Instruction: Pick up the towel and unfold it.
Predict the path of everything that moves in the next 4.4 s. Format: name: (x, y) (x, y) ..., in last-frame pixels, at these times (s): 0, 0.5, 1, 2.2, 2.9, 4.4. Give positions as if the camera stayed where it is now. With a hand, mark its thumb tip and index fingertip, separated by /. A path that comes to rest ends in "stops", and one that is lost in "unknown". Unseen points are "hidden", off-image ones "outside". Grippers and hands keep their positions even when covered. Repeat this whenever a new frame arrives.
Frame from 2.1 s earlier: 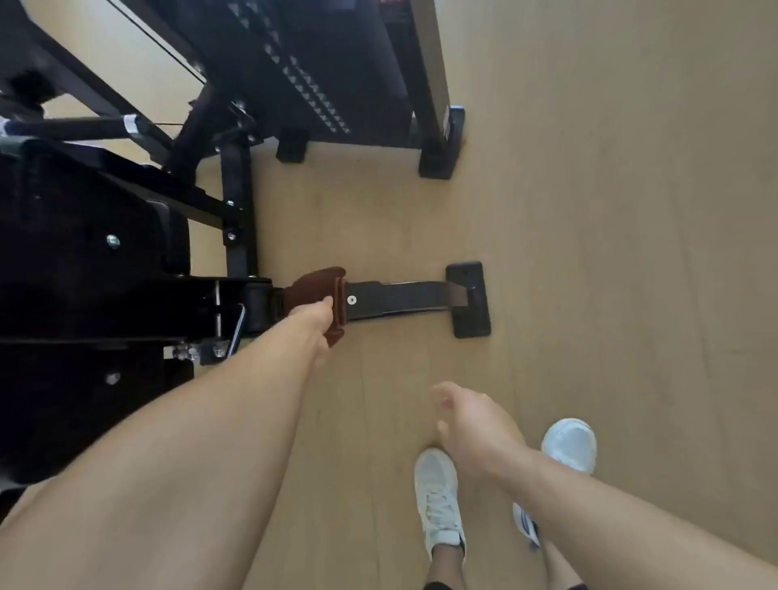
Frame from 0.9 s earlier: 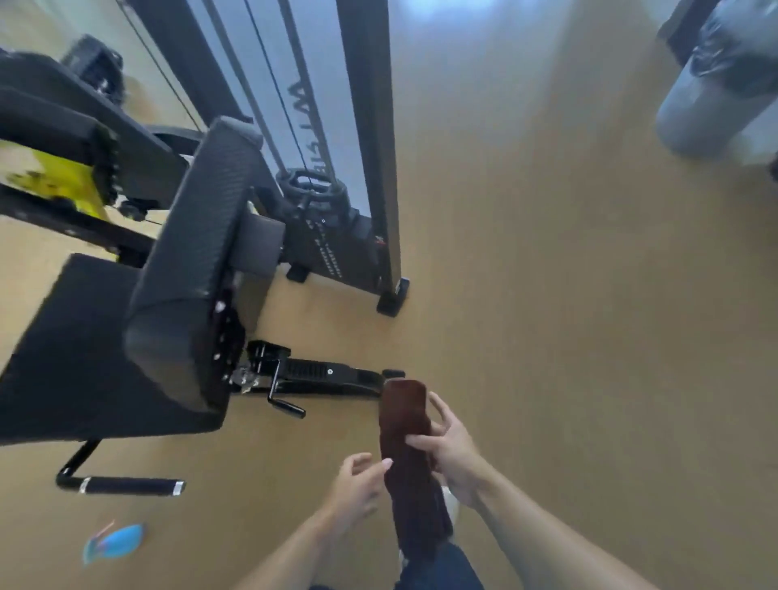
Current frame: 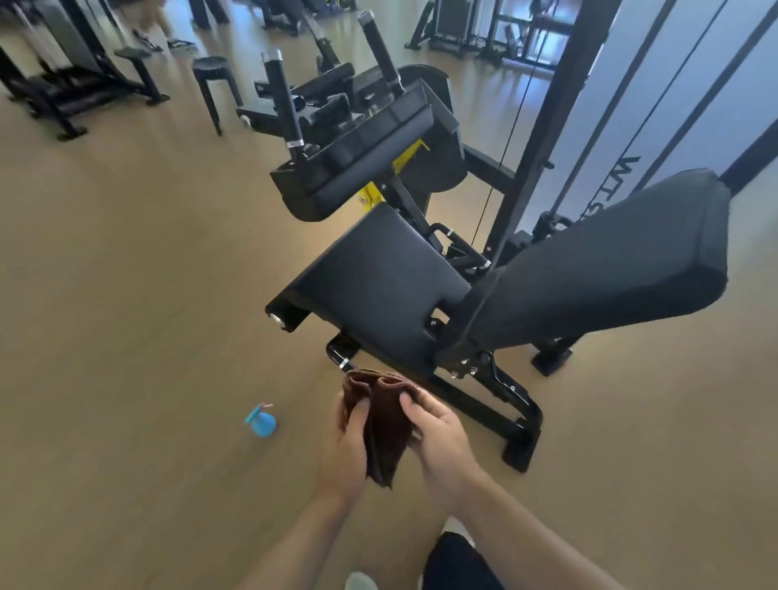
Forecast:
brown towel: (382, 421) (351, 350) (353, 262) (376, 255) (388, 256) (388, 260)
left hand: (366, 399)/(378, 387) (325, 317)/(338, 321) (347, 262)/(358, 264) (358, 247)/(372, 249) (339, 270)/(343, 265) (373, 236)/(378, 254)
right hand: (403, 397)/(388, 388) (372, 305)/(371, 308) (366, 263)/(372, 259) (396, 238)/(391, 239) (447, 214)/(441, 215) (424, 240)/(425, 242)

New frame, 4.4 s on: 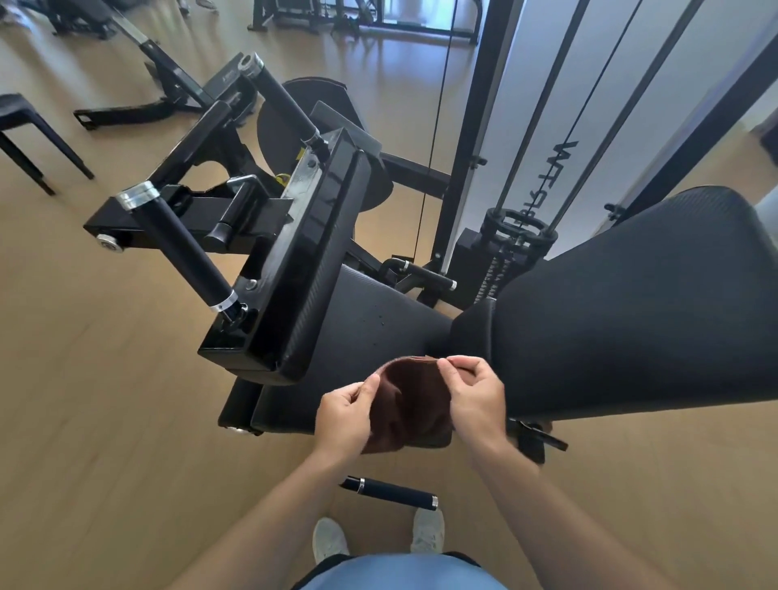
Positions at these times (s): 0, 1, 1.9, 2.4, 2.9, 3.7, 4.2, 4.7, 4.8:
brown towel: (410, 404) (382, 380) (386, 422) (391, 430) (430, 429) (418, 417) (438, 420) (430, 409) (428, 415)
left hand: (375, 375)/(390, 396) (365, 365)/(402, 383) (420, 382)/(418, 401) (373, 357)/(378, 377) (346, 393)/(354, 401) (408, 391)/(414, 380) (447, 405)/(442, 388) (419, 388)/(423, 378) (414, 387)/(417, 382)
right hand: (443, 359)/(445, 361) (396, 395)/(399, 379) (391, 453)/(391, 399) (419, 487)/(414, 474) (498, 465)/(499, 449) (443, 409)/(426, 392) (436, 398)/(444, 370) (456, 406)/(449, 398) (452, 410)/(447, 411)

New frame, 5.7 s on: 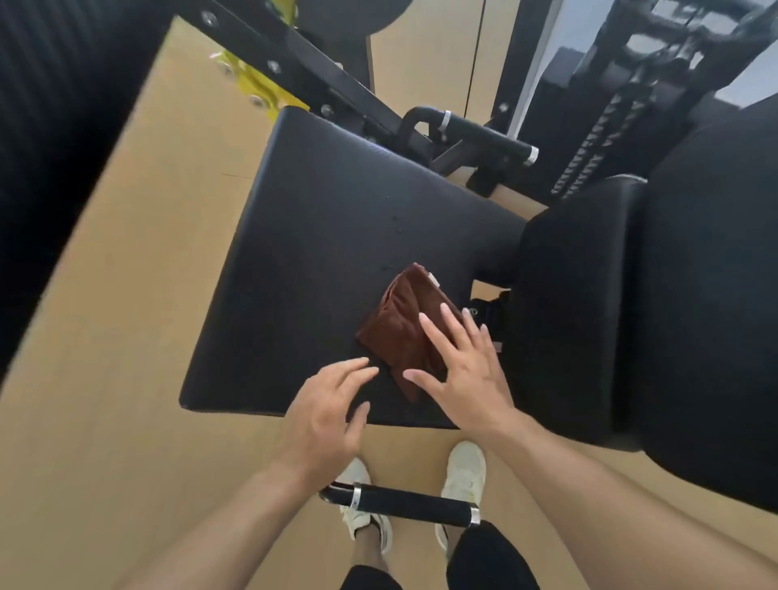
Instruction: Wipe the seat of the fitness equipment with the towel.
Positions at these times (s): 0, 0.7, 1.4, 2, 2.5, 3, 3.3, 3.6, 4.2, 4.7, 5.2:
brown towel: (405, 328) (369, 372) (363, 393) (330, 384) (308, 355) (200, 354) (296, 237) (208, 348) (405, 355) (394, 346) (460, 338)
left hand: (365, 406)/(375, 371) (336, 363)/(320, 388) (376, 366)/(389, 360) (291, 334)/(285, 307) (163, 338)/(183, 345) (171, 353)/(195, 342) (176, 353)/(182, 339) (171, 361)/(199, 347) (319, 402)/(322, 354) (333, 385)/(331, 341) (332, 384)/(330, 342)
right hand: (405, 366)/(423, 310) (354, 396)/(372, 349) (343, 403)/(374, 363) (352, 384)/(370, 347) (313, 376)/(311, 342) (199, 390)/(184, 360) (294, 253)/(298, 215) (163, 390)/(174, 382) (409, 388)/(409, 353) (387, 362)/(391, 339) (452, 354)/(466, 327)

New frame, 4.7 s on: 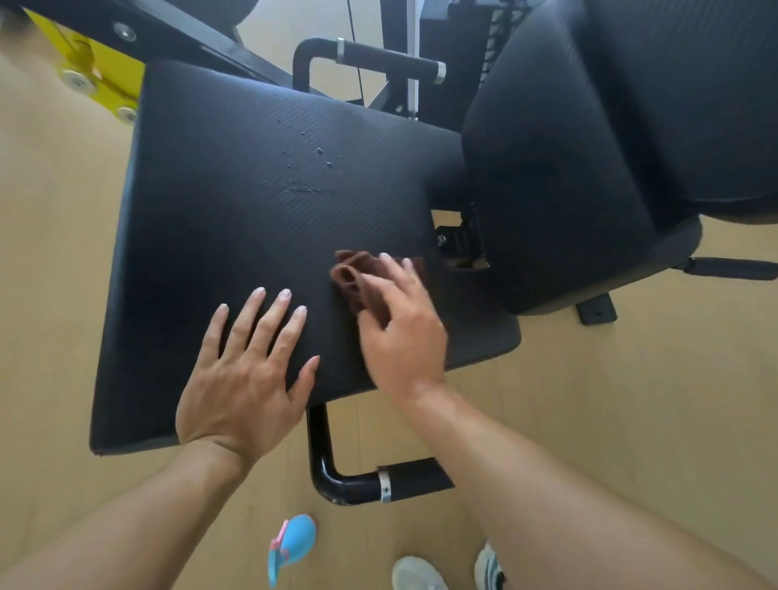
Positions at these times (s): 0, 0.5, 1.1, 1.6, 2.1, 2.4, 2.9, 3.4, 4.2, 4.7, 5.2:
brown towel: (367, 282) (439, 257) (418, 163) (161, 220) (299, 110) (127, 243) (401, 256) (457, 310) (593, 302) (412, 330) (354, 237)
left hand: (307, 354)/(287, 307) (305, 355)/(287, 309) (301, 362)/(288, 316) (304, 365)/(287, 318) (305, 365)/(290, 318) (303, 368)/(287, 331) (303, 358)/(288, 314) (303, 358)/(286, 310) (469, 356)/(484, 339) (321, 326)/(304, 285) (318, 327)/(284, 273)
right hand: (364, 304)/(360, 276) (436, 278)/(441, 243) (411, 189)/(408, 158) (195, 236)/(139, 215) (308, 148)/(294, 105) (165, 260)/(97, 255) (413, 293)/(391, 245) (467, 344)/(451, 299) (561, 302)/(597, 224) (383, 338)/(438, 288) (343, 232)/(344, 193)

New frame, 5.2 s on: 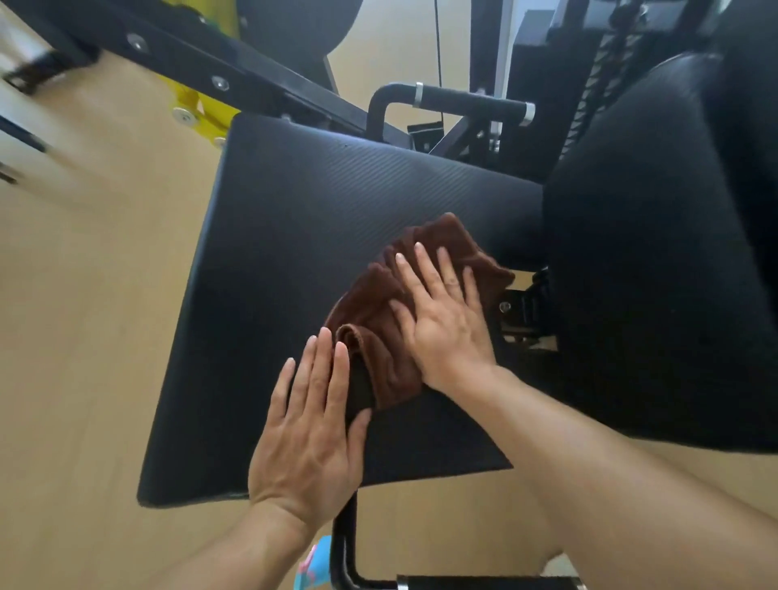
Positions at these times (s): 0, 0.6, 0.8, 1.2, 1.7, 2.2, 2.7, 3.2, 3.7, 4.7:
brown towel: (407, 304) (341, 212) (455, 194) (463, 187) (191, 271) (364, 158) (444, 173) (351, 175) (472, 185) (484, 176)
left hand: (357, 405)/(330, 343) (362, 418)/(352, 362) (361, 408)/(350, 357) (361, 420)/(353, 360) (356, 439)/(347, 386) (361, 424)/(355, 358) (362, 423)/(352, 360) (356, 418)/(349, 355) (357, 420)/(349, 357) (361, 411)/(353, 353)
right hand: (397, 300)/(403, 254) (345, 195)/(341, 161) (480, 183)/(494, 158) (466, 181)/(484, 163) (152, 274)/(174, 272) (383, 139)/(385, 127) (450, 161)/(453, 160) (359, 155)/(359, 130) (497, 185)/(510, 163) (502, 167)/(501, 159)

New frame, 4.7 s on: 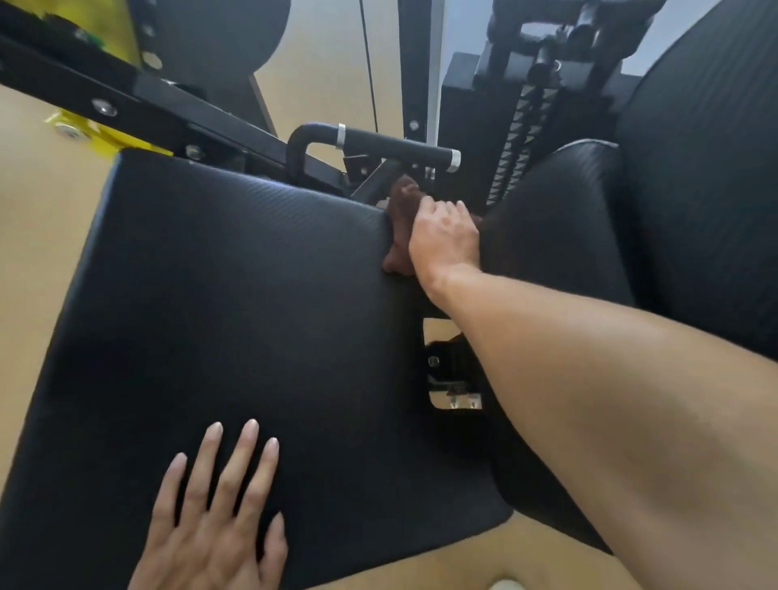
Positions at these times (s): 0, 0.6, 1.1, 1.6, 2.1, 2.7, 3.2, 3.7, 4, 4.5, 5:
brown towel: (407, 226) (404, 293) (432, 524) (448, 512) (412, 545) outside outside outside (30, 552) (79, 371) (100, 290)
left hand: (266, 508)/(258, 438) (268, 513)/(258, 441) (271, 524)/(259, 447) (271, 518)/(258, 445) (270, 528)/(259, 457) outside outside outside outside outside outside/(45, 356)
right hand: (424, 219)/(424, 208) (420, 307)/(404, 278) (427, 579)/(427, 516) (451, 554)/(438, 503) (396, 569)/(382, 522) outside outside outside outside (45, 363)/(42, 291) (68, 284)/(65, 221)

